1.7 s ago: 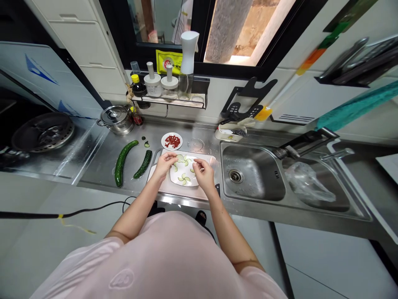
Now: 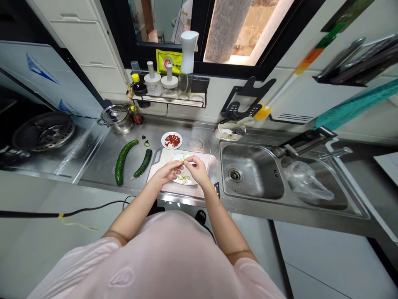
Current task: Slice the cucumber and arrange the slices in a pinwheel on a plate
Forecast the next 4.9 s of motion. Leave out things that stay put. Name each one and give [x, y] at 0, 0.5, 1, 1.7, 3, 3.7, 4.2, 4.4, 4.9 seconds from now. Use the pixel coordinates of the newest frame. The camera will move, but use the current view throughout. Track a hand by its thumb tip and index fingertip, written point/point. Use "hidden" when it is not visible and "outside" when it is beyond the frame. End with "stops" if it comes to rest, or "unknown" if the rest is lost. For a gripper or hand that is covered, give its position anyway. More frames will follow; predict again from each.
small round cucumber slice: [183, 163] [182, 163] [181, 163] [176, 162] [175, 165] stops
left hand: [182, 163]/[182, 164] [182, 164]/[178, 162] [182, 163]/[177, 158] [174, 162]/[173, 161] [173, 165]/[172, 163] [174, 164]/[174, 163] [174, 164]/[175, 164] [174, 164]/[174, 161] [175, 167]/[177, 166]
right hand: [185, 161]/[185, 163] [184, 162]/[183, 164] [183, 162]/[183, 164] [179, 161]/[180, 163] [179, 164]/[180, 162] [177, 167]/[177, 165] [178, 167]/[178, 165] [178, 167]/[178, 165] [181, 167]/[181, 166]

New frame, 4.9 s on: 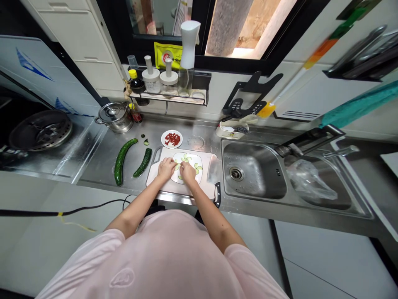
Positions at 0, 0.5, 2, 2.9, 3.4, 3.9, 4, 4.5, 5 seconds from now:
small round cucumber slice: hidden hidden hidden hidden hidden hidden [173, 142] [185, 151] [188, 153]
left hand: [175, 167]/[178, 165] [175, 167]/[178, 167] [175, 167]/[177, 167] [171, 145]/[172, 144] [172, 143]/[172, 144] [172, 142]/[172, 143] [173, 143]/[173, 144] [183, 152]/[184, 151] [186, 156]/[187, 155]
right hand: [182, 166]/[181, 165] [182, 166]/[181, 165] [196, 171]/[194, 171] [204, 177]/[203, 177] [206, 177]/[204, 177] [205, 175]/[204, 175] [205, 173]/[203, 173] [194, 155]/[192, 154] [189, 156]/[188, 155]

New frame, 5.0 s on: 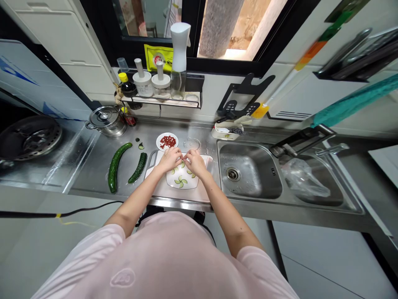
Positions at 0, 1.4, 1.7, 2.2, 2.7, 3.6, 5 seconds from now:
left hand: [181, 160]/[182, 159] [181, 161]/[180, 160] [181, 161]/[180, 161] [181, 161]/[180, 160] [182, 161]/[180, 160] [181, 161]/[180, 160] [168, 147]/[168, 147]
right hand: [185, 160]/[184, 159] [184, 162]/[184, 163] [184, 162]/[183, 162] [184, 162]/[184, 162] [184, 161]/[184, 162] [184, 162]/[184, 162] [199, 172]/[198, 173]

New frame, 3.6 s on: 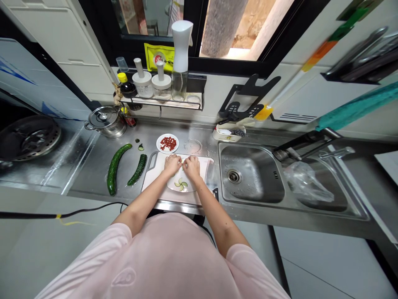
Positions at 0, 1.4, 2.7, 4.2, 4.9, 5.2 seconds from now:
small round cucumber slice: hidden hidden [182, 155] [191, 169] [194, 172] [193, 174]
left hand: [182, 163]/[181, 162] [168, 148]/[168, 148] [183, 156]/[183, 156] [192, 170]/[191, 171] [183, 170]/[185, 168] [185, 175]/[188, 174]
right hand: [184, 164]/[185, 164] [200, 176]/[199, 177] [196, 169]/[194, 168] [194, 171]/[192, 171] [198, 171]/[197, 171] [197, 173]/[197, 174]

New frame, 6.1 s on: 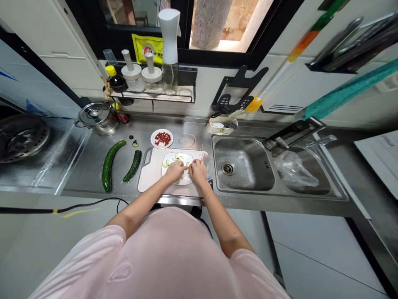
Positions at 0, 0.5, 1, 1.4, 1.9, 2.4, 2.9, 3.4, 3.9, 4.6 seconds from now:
left hand: [183, 170]/[188, 169] [183, 170]/[188, 169] [184, 170]/[187, 169] [184, 169]/[188, 168] [184, 169]/[188, 169] [181, 164]/[183, 163] [163, 148]/[164, 146] [158, 143]/[158, 142] [158, 142]/[158, 141] [161, 139]/[160, 137]

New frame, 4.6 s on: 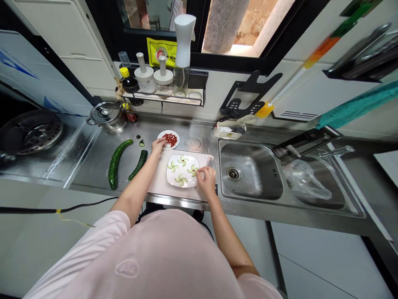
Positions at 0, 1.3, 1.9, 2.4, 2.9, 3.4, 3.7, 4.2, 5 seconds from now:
small round cucumber slice: [165, 140] [183, 153] [182, 155] [183, 160] [179, 178] stops
left hand: [167, 141]/[167, 138] [182, 155]/[181, 151] [180, 158]/[180, 152] [182, 163]/[181, 156] [175, 176]/[178, 173] [176, 181]/[179, 179] stops
right hand: [198, 172]/[198, 173] [186, 157]/[184, 157] [186, 160]/[185, 161] [186, 164]/[184, 166] [185, 177]/[185, 177] stops

